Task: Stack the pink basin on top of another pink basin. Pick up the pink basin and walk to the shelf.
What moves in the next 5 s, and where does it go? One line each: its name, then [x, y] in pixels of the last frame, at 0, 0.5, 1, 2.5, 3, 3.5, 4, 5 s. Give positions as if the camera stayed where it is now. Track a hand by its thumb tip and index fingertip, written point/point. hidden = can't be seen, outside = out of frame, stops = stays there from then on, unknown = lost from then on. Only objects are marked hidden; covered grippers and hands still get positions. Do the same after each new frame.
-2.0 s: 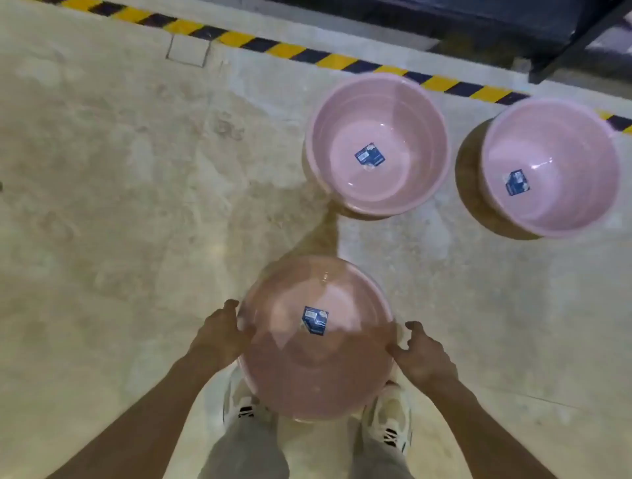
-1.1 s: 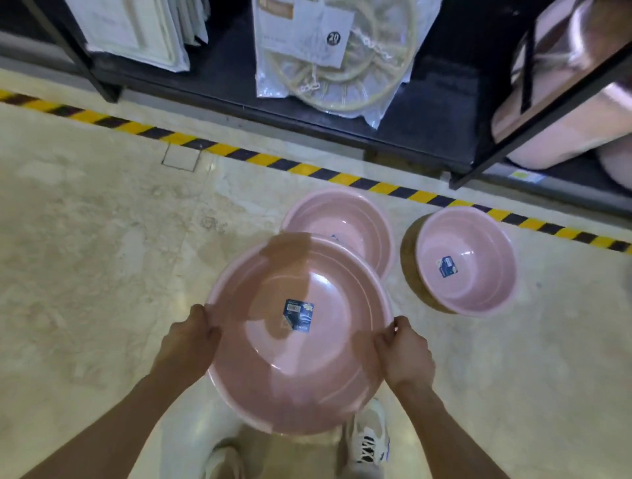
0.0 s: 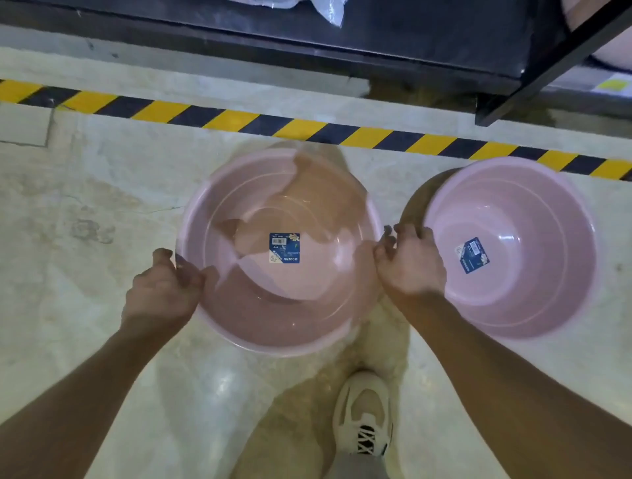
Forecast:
pink plastic basin: [280, 252] [238, 245] [238, 245] hidden hidden hidden hidden hidden
pink plastic basin: [511, 247] [511, 247] [499, 248] [286, 264] [287, 261] [534, 238] hidden hidden
left hand: [206, 265]/[170, 264] [443, 251]/[423, 228] [431, 231]/[419, 218] [203, 297]/[187, 295] [208, 283]/[194, 281] [303, 205]/[264, 212] unknown
right hand: [381, 239]/[392, 233] [608, 326]/[626, 335] [554, 309]/[556, 328] [361, 275]/[383, 265] [360, 292]/[378, 295] outside unknown

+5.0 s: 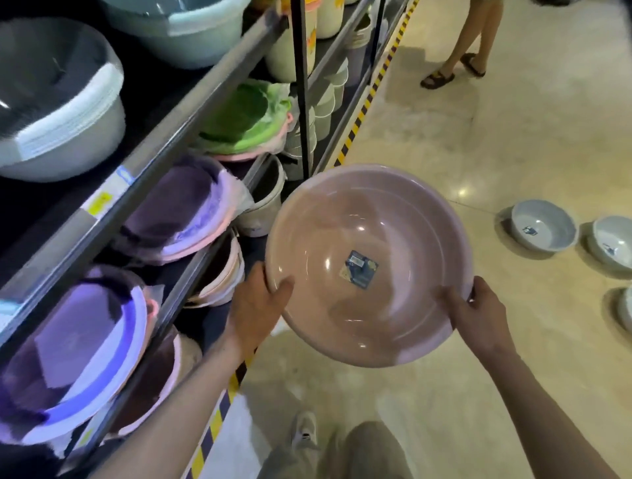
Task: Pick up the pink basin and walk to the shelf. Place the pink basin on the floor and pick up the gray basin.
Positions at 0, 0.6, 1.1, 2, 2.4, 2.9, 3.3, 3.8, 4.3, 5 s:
pink plastic basin: [369, 265] [352, 219] [333, 246] [327, 253] stops
gray plastic basin: [403, 241] [403, 241] [403, 241] [403, 241] [403, 241] [401, 240] [398, 247] [395, 206] [354, 188] [351, 191]
left hand: [291, 277]/[274, 273] [315, 233]/[307, 234] [308, 260]/[300, 263] [323, 250]/[310, 246] [383, 224]/[371, 225] [384, 231]/[366, 233] [373, 237]/[367, 238] [367, 202]/[361, 205] [331, 193]/[325, 198] [329, 200]/[323, 206]
right hand: [442, 288]/[454, 299] [391, 225]/[394, 223] [361, 249]/[364, 246] [378, 247]/[387, 247] [434, 249]/[444, 253] [432, 251]/[441, 254] [423, 256]/[427, 261] [422, 210]/[427, 214] [379, 185]/[383, 187] [375, 188]/[378, 188]

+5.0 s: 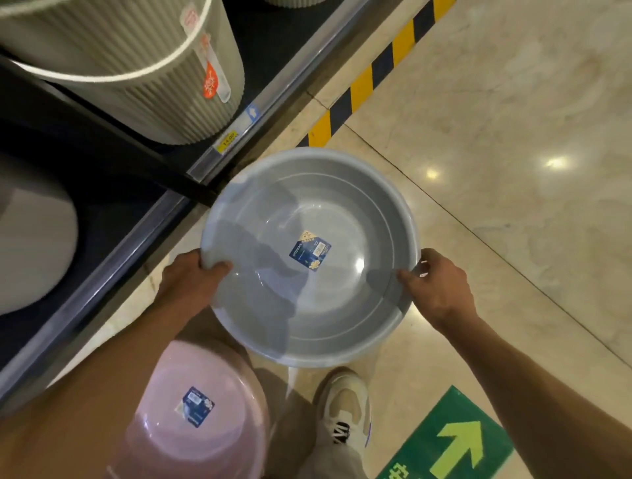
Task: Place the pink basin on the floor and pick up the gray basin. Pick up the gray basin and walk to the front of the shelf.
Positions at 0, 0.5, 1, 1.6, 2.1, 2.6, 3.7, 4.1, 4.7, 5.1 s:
gray plastic basin: [310, 257] [118, 426] outside outside hidden hidden hidden hidden hidden hidden
left hand: [233, 261]/[219, 262] [28, 439]/[24, 427] outside outside/[104, 472] unknown
right hand: [399, 269]/[410, 263] [280, 397]/[309, 379] [234, 439]/[250, 424] outside/[351, 440] unknown

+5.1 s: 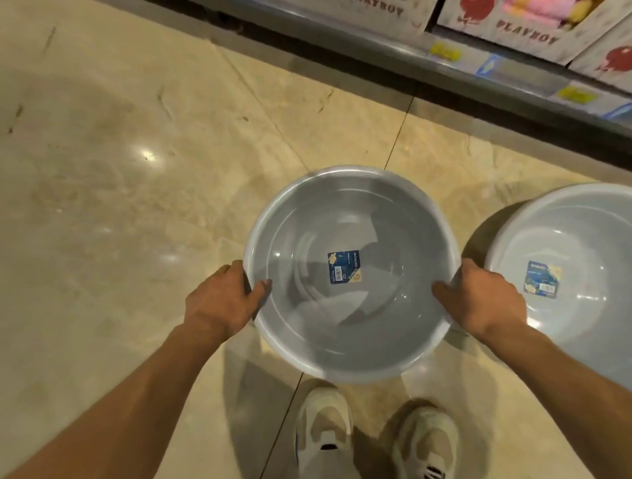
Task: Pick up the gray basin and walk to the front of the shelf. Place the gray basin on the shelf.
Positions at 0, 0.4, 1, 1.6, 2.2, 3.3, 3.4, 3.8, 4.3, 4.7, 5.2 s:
gray plastic basin: [353, 274] [367, 264] outside [587, 290] hidden hidden hidden hidden hidden outside outside
left hand: [270, 275]/[248, 277] [273, 268]/[249, 274] [541, 251]/[496, 249] [509, 263]/[482, 257] unknown
right hand: [436, 281]/[460, 286] [481, 275]/[495, 279] outside outside unknown

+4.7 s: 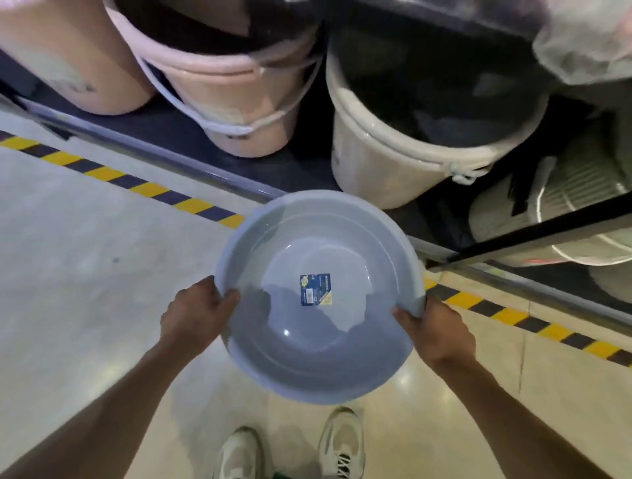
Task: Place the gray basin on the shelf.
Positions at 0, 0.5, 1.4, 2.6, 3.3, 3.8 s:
gray plastic basin: [320, 296] [307, 294] [304, 311] hidden hidden hidden
left hand: [237, 289]/[222, 298] [242, 301]/[225, 308] [248, 318]/[236, 324] unknown
right hand: [395, 305]/[416, 310] [369, 312]/[387, 312] [355, 326]/[368, 326] unknown

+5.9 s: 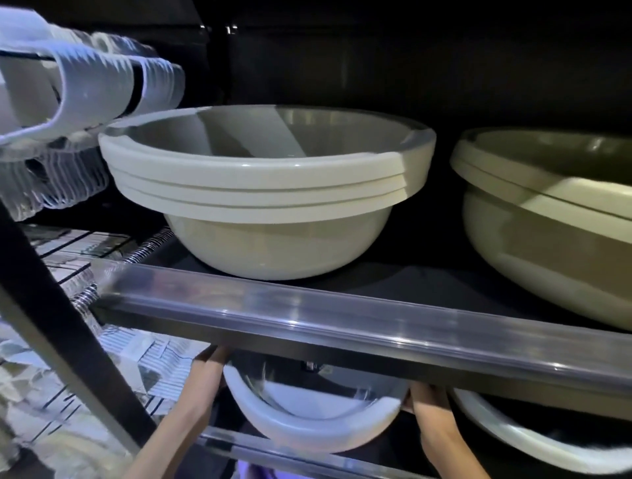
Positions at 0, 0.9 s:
gray plastic basin: [316, 400] [317, 382]
left hand: [228, 352]/[241, 359] [259, 370]/[256, 370]
right hand: [443, 371]/[435, 382] [384, 374]/[387, 380]

